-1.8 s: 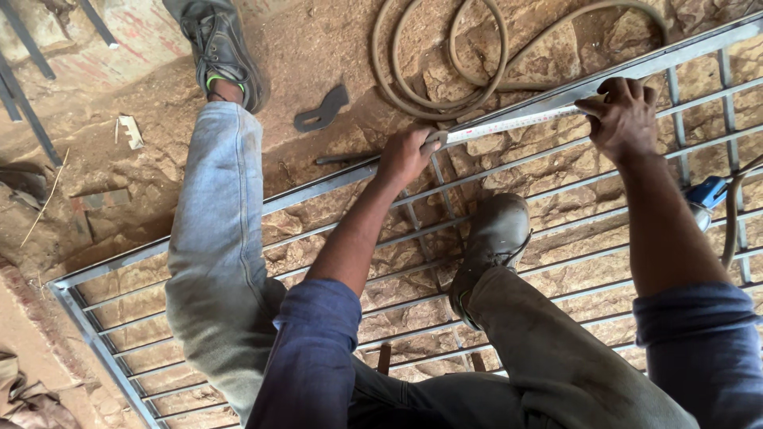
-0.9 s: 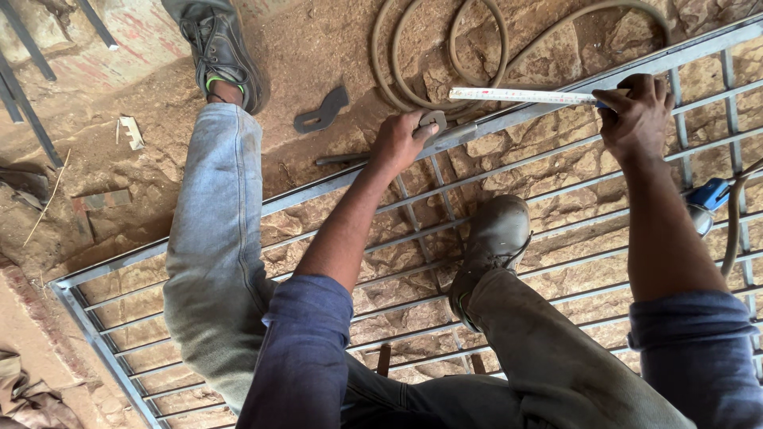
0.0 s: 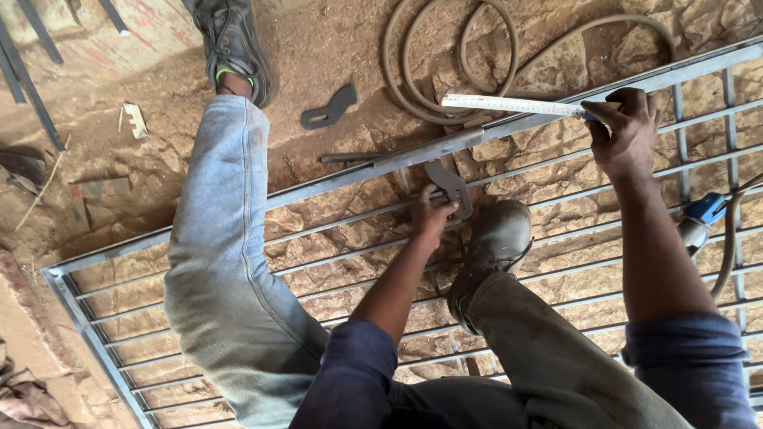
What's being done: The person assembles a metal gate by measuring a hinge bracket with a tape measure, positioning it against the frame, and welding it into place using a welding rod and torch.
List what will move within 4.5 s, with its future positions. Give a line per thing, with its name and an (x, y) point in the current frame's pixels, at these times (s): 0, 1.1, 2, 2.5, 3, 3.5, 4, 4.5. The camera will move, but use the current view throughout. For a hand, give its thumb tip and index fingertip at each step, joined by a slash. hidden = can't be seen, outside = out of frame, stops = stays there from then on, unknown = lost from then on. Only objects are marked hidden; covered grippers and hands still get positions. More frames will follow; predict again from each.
blue tape measure: (601, 114) (558, 128) (523, 139) (522, 145) (521, 142) (522, 135) (522, 136) (559, 117)
right hand: (590, 122)/(586, 111) (545, 128)/(532, 128) (523, 146)/(504, 145) (518, 146)/(505, 149) (520, 143)/(502, 148) (522, 137)/(505, 139) (525, 144)/(504, 140) (543, 119)/(535, 118)

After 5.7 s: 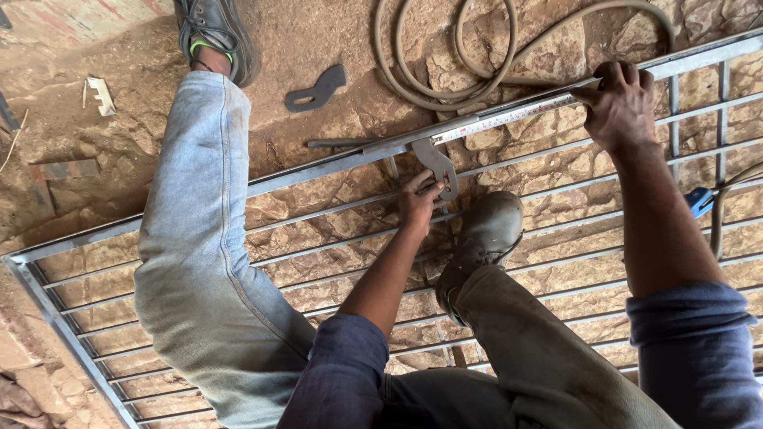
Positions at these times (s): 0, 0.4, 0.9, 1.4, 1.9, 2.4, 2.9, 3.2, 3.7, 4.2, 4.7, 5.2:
blue tape measure: (600, 92) (598, 93) (535, 129) (517, 137) (517, 137) (552, 178) (540, 175) stops
blue and black welding electrode holder with cable: (695, 207) (695, 207) (695, 207) (695, 207) (695, 207) (695, 207) (695, 207) (667, 219) (668, 219) (598, 201) (523, 215) (509, 214)
right hand: (592, 109)/(571, 97) (591, 115)/(569, 100) (526, 135)/(515, 131) (521, 142)/(502, 140) (515, 141)/(499, 140) (544, 169)/(544, 155) (584, 178)/(595, 160) (665, 210)/(701, 208) (637, 245)/(687, 228) (598, 218)/(625, 210) (548, 232)/(569, 200) (538, 232)/(558, 201)

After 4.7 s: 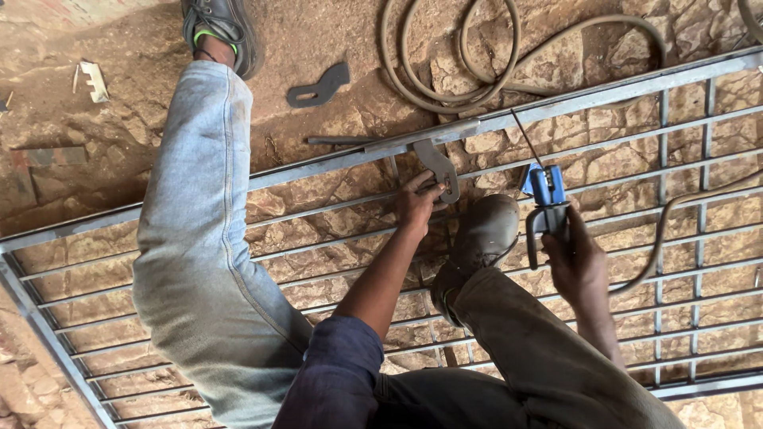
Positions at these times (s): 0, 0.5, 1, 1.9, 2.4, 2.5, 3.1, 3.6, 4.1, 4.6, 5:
blue and black welding electrode holder with cable: (552, 211) (541, 211) (538, 209) (574, 213) (632, 206) (722, 193) outside outside outside (647, 197) (630, 195)
left hand: (443, 186)/(434, 171) (442, 187)/(433, 172) (438, 187)/(429, 172) (433, 185)/(424, 170) (439, 182)/(425, 168) (438, 183)/(424, 169) (430, 181)/(418, 167) (433, 184)/(420, 168) stops
right hand: (546, 236)/(567, 205) (536, 235)/(557, 205) (535, 236)/(556, 209) (535, 240)/(562, 200) (603, 231)/(608, 201) (651, 228)/(681, 185) outside outside (720, 204)/outside (611, 227)/(637, 199) (601, 229)/(623, 201)

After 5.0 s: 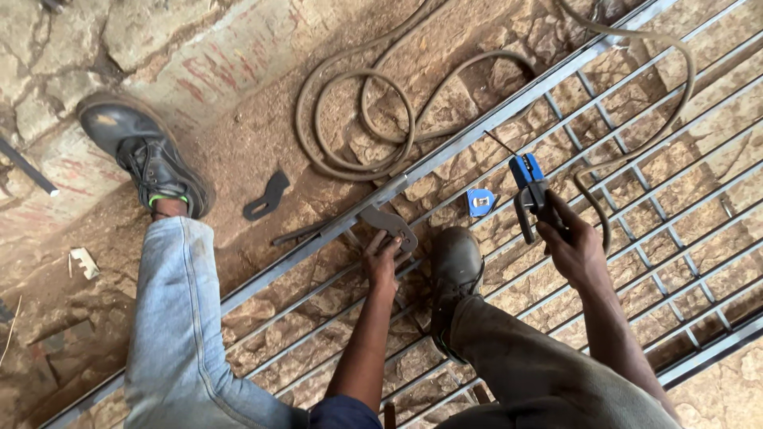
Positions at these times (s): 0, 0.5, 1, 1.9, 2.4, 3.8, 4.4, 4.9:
blue and black welding electrode holder with cable: (535, 197) (520, 207) (509, 216) (508, 215) (510, 213) (518, 210) (511, 220) (512, 211)
right hand: (541, 228)/(550, 196) (528, 240)/(534, 207) (515, 246)/(520, 210) (513, 245)/(519, 211) (512, 245)/(518, 211) (516, 240)/(525, 208) (511, 247)/(514, 217) (515, 244)/(521, 208)

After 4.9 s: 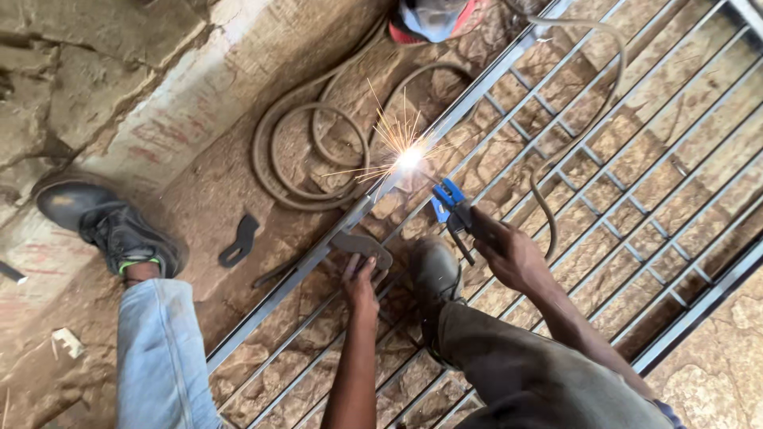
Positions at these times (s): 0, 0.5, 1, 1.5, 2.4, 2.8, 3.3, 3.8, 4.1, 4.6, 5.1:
curved slotted metal hinge bracket: (365, 247) (367, 247) (368, 243) (368, 243) (323, 243) (336, 257) (332, 266) (333, 274) (311, 283) (303, 287) (293, 263)
blue and black welding electrode holder with cable: (465, 214) (452, 228) (442, 241) (414, 269) (463, 201) (452, 117) (442, 115) stops
short round steel rod: (336, 234) (336, 234) (336, 234) (336, 234) (324, 212) (323, 211) (323, 211) (320, 216) (314, 236) (318, 251) (314, 292)
left hand: (372, 259)/(360, 248) (377, 260)/(365, 251) (378, 259)/(366, 250) (378, 259)/(366, 249) (335, 257)/(326, 246) (346, 274)/(335, 263) (341, 281)/(333, 269) (342, 289)/(332, 279) (325, 294)/(312, 287) (316, 298)/(301, 291) (294, 278)/(290, 266)
right hand: (477, 245)/(476, 209) (465, 260)/(461, 224) (462, 270)/(454, 235) (447, 294)/(427, 265) (463, 239)/(461, 214) (461, 152)/(458, 115) (351, 187)/(338, 176) (345, 202)/(342, 192) (339, 213)/(328, 213) (361, 226)/(348, 228) (363, 258)/(347, 257)

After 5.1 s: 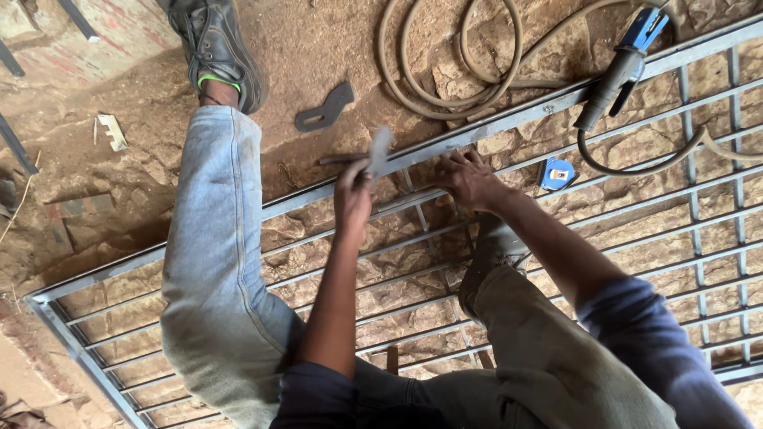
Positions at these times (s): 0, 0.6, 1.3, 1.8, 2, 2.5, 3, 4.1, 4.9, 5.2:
blue tape measure: (557, 174) (561, 174) (551, 175) (544, 176) (518, 167) (514, 171) (531, 170) (513, 172) stops
curved slotted metal hinge bracket: (377, 156) (398, 120) (462, 175) (458, 182) (458, 177) (434, 171) (375, 145) (416, 171) stops
short round steel rod: (411, 199) (446, 183) stops
left hand: (372, 171)/(372, 158) (393, 121)/(391, 119) (484, 145)/(484, 150) (480, 154)/(480, 159) (485, 148)/(481, 154) (434, 129)/(440, 137) (387, 126)/(376, 137) (417, 161)/(414, 156) (411, 165)/(410, 160) (411, 167)/(410, 162)
right hand: (442, 184)/(425, 175) (542, 194)/(569, 153) (527, 181)/(565, 154) (541, 182)/(546, 160) (518, 162)/(514, 149) (503, 177)/(502, 146) (526, 174)/(508, 169) (520, 183)/(496, 171) stops

